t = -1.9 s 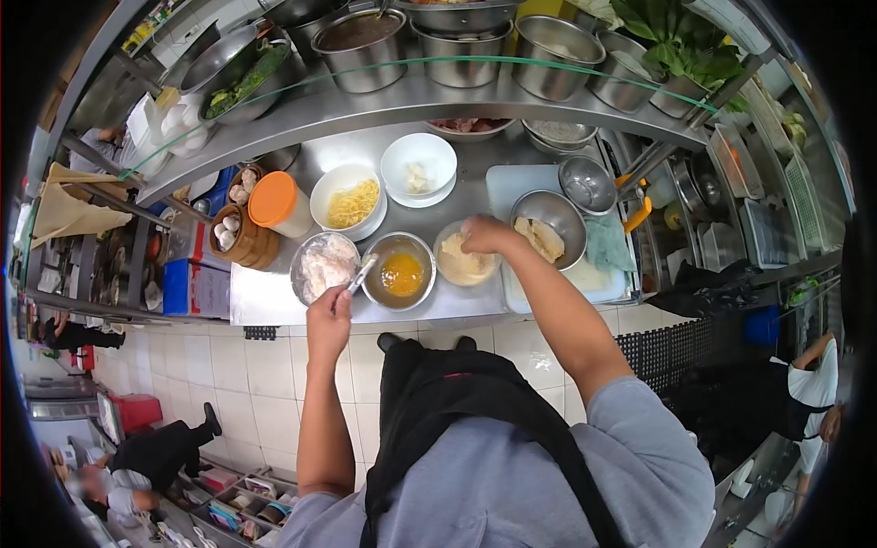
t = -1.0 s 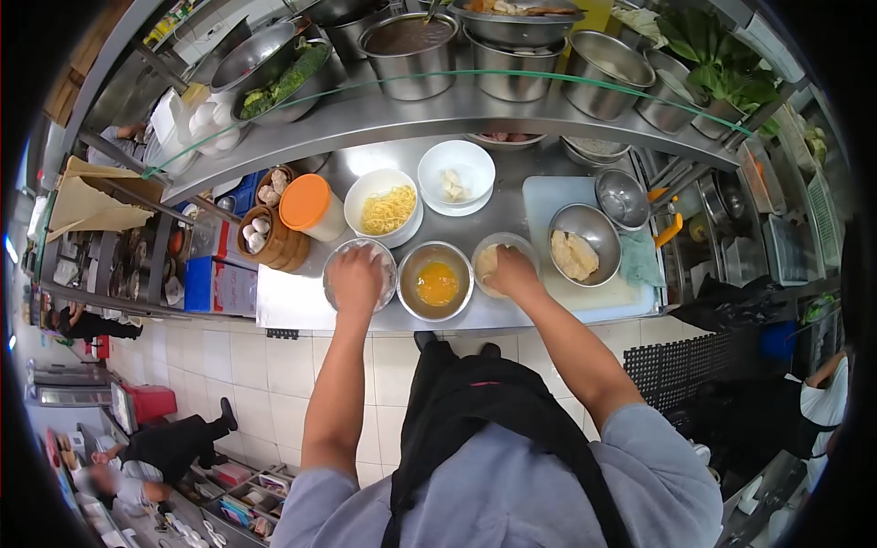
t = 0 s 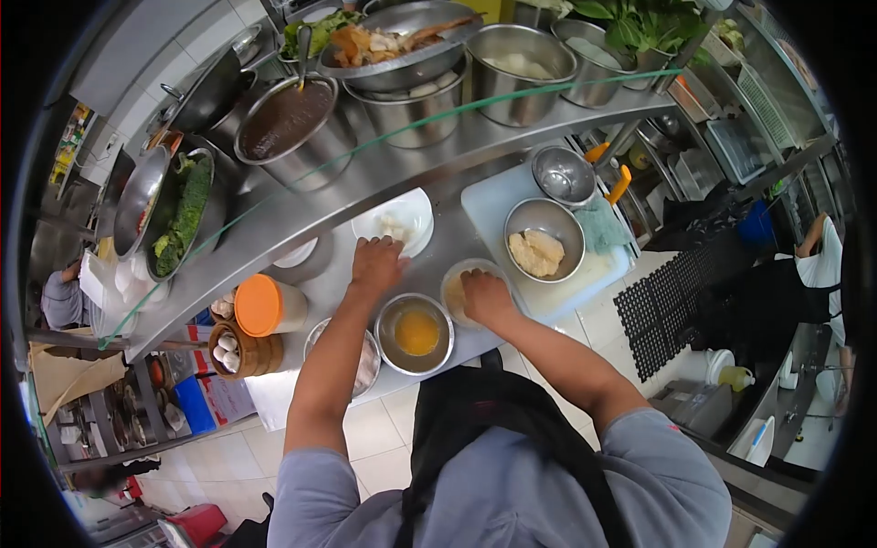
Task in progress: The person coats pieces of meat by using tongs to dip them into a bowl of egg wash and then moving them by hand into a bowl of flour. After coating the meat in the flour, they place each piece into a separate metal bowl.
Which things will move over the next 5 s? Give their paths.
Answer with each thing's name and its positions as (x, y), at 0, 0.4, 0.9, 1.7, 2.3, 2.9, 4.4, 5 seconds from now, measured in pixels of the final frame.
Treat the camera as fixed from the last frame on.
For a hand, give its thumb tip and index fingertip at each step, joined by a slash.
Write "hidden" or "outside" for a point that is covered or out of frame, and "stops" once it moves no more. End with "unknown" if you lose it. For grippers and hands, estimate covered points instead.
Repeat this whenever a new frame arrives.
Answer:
metal tongs: hidden hidden hidden (340, 382) (330, 368) (331, 382) (351, 359) (350, 370)
white soup bowl on a saucer: (393, 223) (364, 220) stops
piece of meat: hidden hidden hidden hidden (479, 293) hidden (464, 300) (539, 224)
left hand: (407, 261)/(399, 250) (373, 245)/(364, 237) (353, 330)/(348, 314) (324, 398)/(318, 387) (341, 383)/(330, 381) (340, 396)/(330, 398) (353, 371)/(344, 367) (356, 383)/(343, 376)
right hand: (472, 300)/(473, 284) (479, 279)/(477, 274) (466, 303)/(464, 282) (465, 297)/(465, 289) (479, 284)/(483, 276) (460, 301)/(462, 291) (466, 301)/(468, 294) (544, 229)/(544, 215)

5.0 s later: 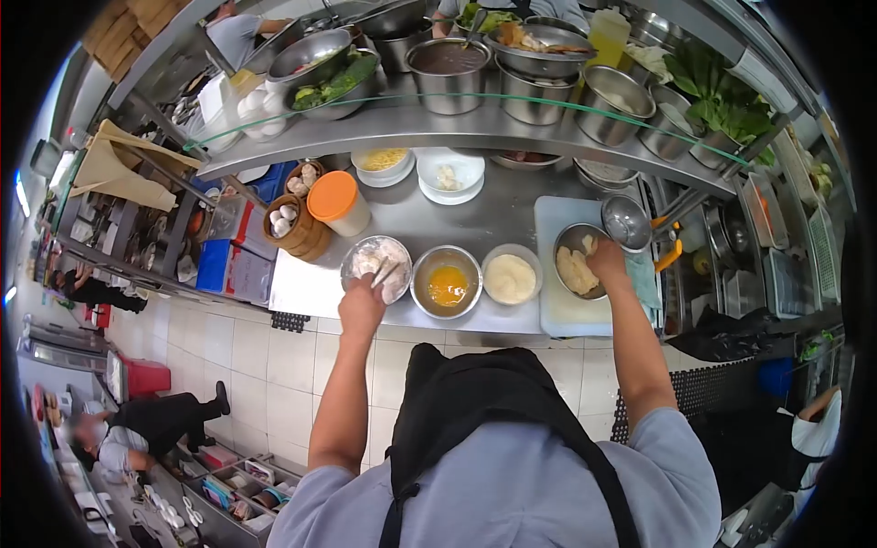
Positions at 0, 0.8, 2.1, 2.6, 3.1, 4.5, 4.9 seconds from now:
metal tongs: (382, 274) (366, 255) (390, 270) (443, 287) (442, 296) (446, 292) (438, 292)
left hand: (381, 288)/(373, 278) (362, 268)/(361, 264) (383, 279)/(384, 278) (432, 288)/(425, 284) (430, 308)/(427, 303) (438, 306)/(436, 302) (431, 293)/(423, 298)
right hand: (592, 253)/(597, 243) (585, 274)/(586, 268) (571, 279)/(571, 274) (568, 279)/(569, 273) (572, 286)/(572, 281) (543, 289)/(542, 284) (546, 284)/(545, 278)

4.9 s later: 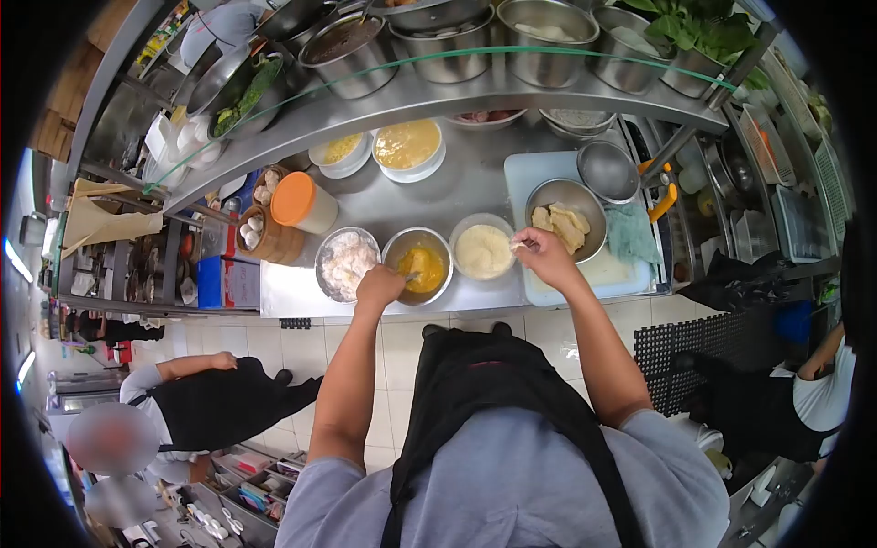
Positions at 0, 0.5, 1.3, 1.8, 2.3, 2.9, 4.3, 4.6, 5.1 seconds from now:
metal tongs: (410, 277) (381, 272) (398, 281) (456, 263) (429, 273) (428, 286) stops
piece of meat: (419, 266) (394, 251) (407, 262) (476, 249) (472, 255) hidden (477, 250) stops
left hand: (402, 279)/(397, 285) (373, 282)/(373, 280) (394, 291)/(392, 285) (452, 275)/(447, 274) (429, 285)/(425, 280) (427, 302)/(426, 298) stops
right hand: (516, 254)/(516, 247) (482, 257)/(474, 237) (486, 241)/(476, 232) (487, 235)/(473, 227) (484, 257)/(466, 246) (485, 241)/(480, 233) (484, 258)/(481, 255) (485, 252)/(477, 248) (483, 256)/(479, 241)

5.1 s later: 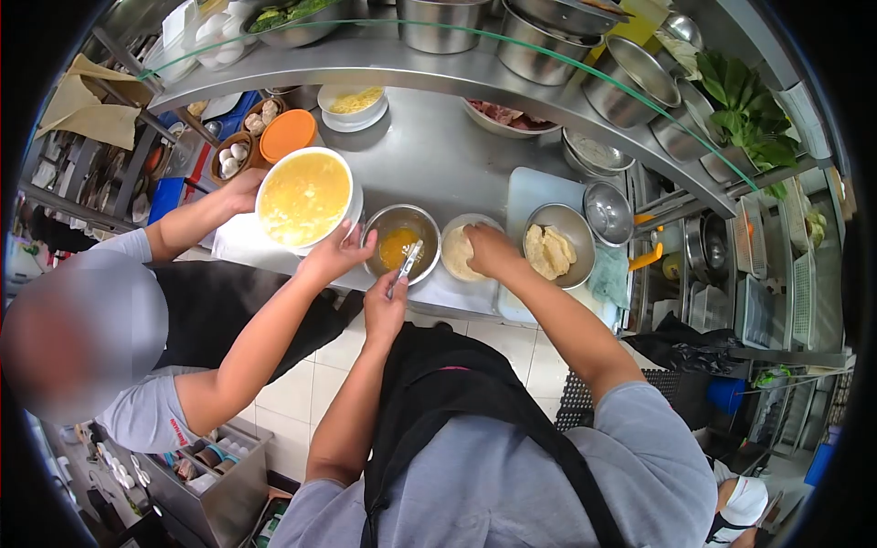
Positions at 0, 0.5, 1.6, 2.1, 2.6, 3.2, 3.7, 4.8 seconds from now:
metal tongs: (407, 264) (407, 261) (394, 256) (388, 252) (384, 255) stops
left hand: (404, 281)/(401, 275) (407, 275)/(404, 270) (395, 271)/(394, 265) (388, 267)/(386, 259) (384, 270)/(382, 262) (385, 268)/(381, 260) (384, 271)/(383, 264) (381, 274)/(377, 267)
right hand: (472, 255)/(471, 239) (461, 248)/(460, 241) (460, 256)/(455, 253) (473, 256)/(469, 250) (479, 247)/(474, 235) (468, 253)/(469, 247) (472, 253)/(474, 241) (467, 261)/(465, 242)

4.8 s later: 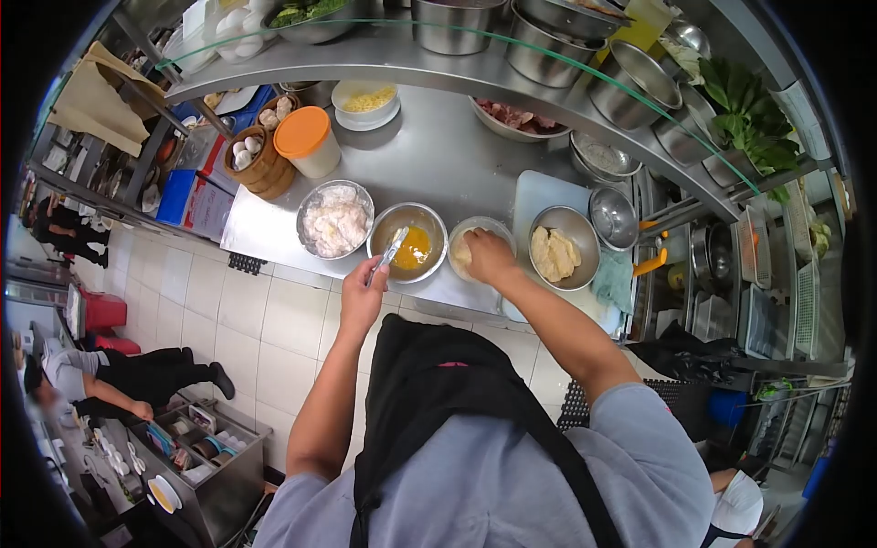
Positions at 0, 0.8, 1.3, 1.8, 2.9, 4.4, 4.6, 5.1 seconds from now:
metal tongs: (391, 252) (393, 252) (394, 250) (389, 253) (305, 202) (406, 239) (396, 238) (389, 226)
piece of meat: (465, 253) hidden hidden hidden (476, 255) (547, 247) hidden hidden
left hand: (388, 267)/(385, 261) (389, 267)/(387, 258) (391, 269)/(390, 262) (387, 268)/(385, 262) (289, 212)/(292, 203) (396, 241)/(388, 239) (390, 241)/(380, 241) (386, 235)/(383, 229)
right hand: (473, 260)/(472, 241) (474, 262)/(471, 241) (478, 253)/(478, 250) (484, 255)/(481, 236) (479, 264)/(480, 254) (554, 250)/(557, 243) (558, 252)/(559, 247) (555, 246)/(552, 243)

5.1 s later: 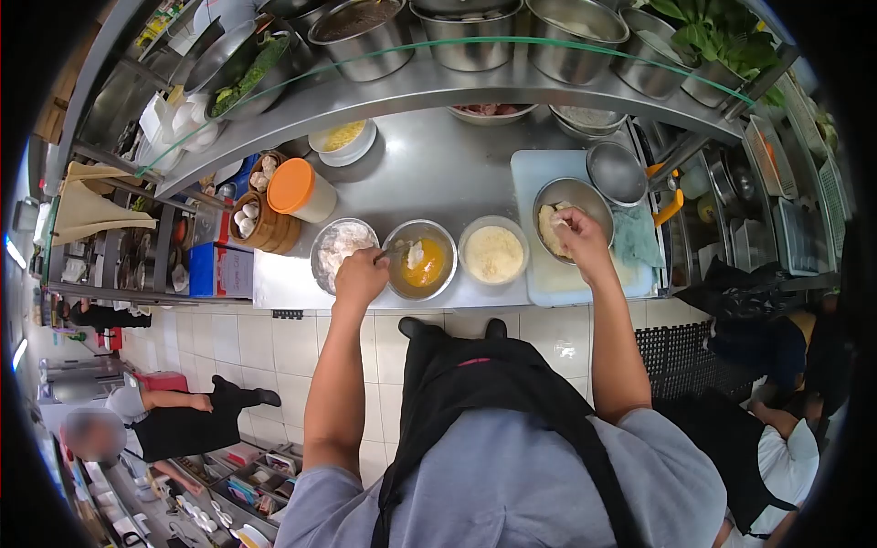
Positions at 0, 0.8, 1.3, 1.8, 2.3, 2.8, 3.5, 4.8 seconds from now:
metal tongs: (392, 252) (412, 263) (406, 268) (412, 271) (400, 276) (421, 264) (387, 267) (467, 258)
piece of meat: (415, 255) (421, 254) (418, 261) (426, 263) (421, 267) (434, 258) (403, 247) (489, 250)
left hand: (390, 262)/(388, 257) (406, 269)/(404, 264) (396, 274)/(392, 275) (398, 272)/(396, 270) (392, 283)/(385, 281) (409, 268)/(410, 265) (379, 278)/(379, 277) (462, 268)/(455, 264)
right hand: (557, 226)/(554, 222) (545, 226)/(543, 224) (539, 227)/(537, 225) (504, 238)/(503, 225) (489, 261)/(479, 244) (497, 266)/(491, 242) (495, 263)/(482, 254) (500, 214)/(493, 203)

